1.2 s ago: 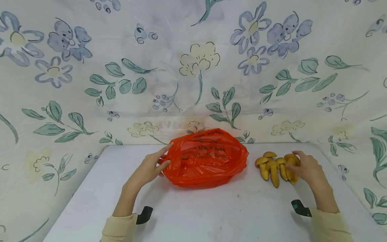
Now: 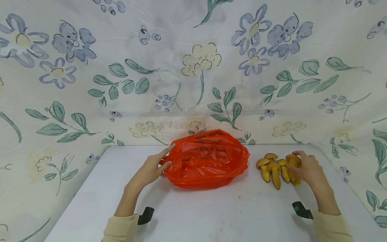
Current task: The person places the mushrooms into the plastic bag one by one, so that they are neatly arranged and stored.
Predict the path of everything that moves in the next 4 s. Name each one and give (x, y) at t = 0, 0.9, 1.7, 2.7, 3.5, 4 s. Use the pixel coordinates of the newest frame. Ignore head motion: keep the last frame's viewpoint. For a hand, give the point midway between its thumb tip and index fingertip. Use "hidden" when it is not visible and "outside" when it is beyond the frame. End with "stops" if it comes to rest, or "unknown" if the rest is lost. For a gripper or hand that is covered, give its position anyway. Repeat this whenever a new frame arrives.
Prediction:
yellow mushroom with a round cap: (293, 165) (291, 160) (283, 161) (266, 148) (255, 146) (245, 145)
right hand: (280, 161) (278, 155) (268, 154) (252, 144) (241, 142) (232, 141)

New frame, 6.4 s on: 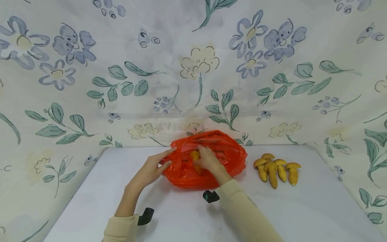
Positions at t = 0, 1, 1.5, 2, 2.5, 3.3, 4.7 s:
right hand: (185, 155) (184, 156) (184, 157) (185, 155) (188, 154) (198, 151) (238, 151)

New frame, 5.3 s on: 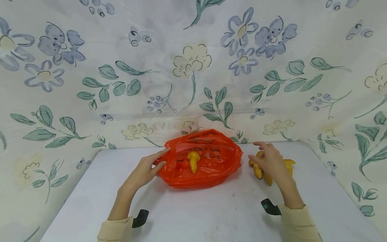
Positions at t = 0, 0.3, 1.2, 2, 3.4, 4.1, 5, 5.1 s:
right hand: (241, 149) (244, 151) (262, 153) (275, 158) (275, 163) (275, 163) (278, 159) (278, 158)

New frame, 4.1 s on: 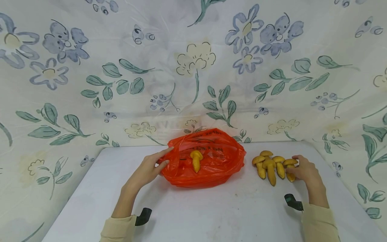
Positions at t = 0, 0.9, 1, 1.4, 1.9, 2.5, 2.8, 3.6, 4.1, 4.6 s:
yellow mushroom with a wide flat cap: (290, 169) (293, 164) (293, 163) (291, 159) (283, 156) (272, 156) (267, 157) (259, 159) (251, 159) (245, 160)
right hand: (279, 163) (282, 159) (282, 158) (279, 154) (270, 152) (258, 152) (253, 153) (245, 154) (239, 154) (232, 153)

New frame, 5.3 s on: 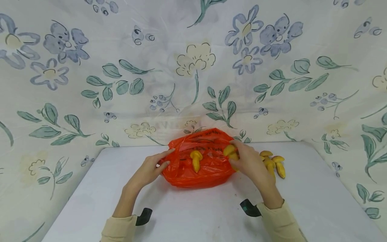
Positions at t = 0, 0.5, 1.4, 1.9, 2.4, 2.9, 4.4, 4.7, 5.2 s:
yellow mushroom with a wide flat cap: (232, 155) (226, 152) (215, 155) (210, 155) (209, 155) (209, 155) (207, 160) stops
right hand: (220, 150) (213, 146) (202, 149) (198, 149) (197, 149) (198, 149) (198, 154) stops

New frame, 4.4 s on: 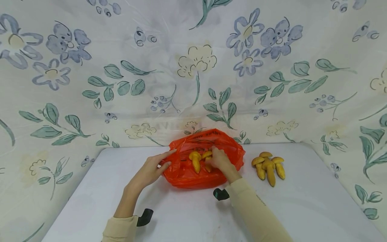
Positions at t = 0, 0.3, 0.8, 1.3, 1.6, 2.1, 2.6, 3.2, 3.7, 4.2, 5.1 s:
right hand: (198, 155) (198, 156) (198, 156) (199, 154) (200, 153) (203, 151) (209, 149) (223, 148) (232, 150) (237, 152) (242, 154)

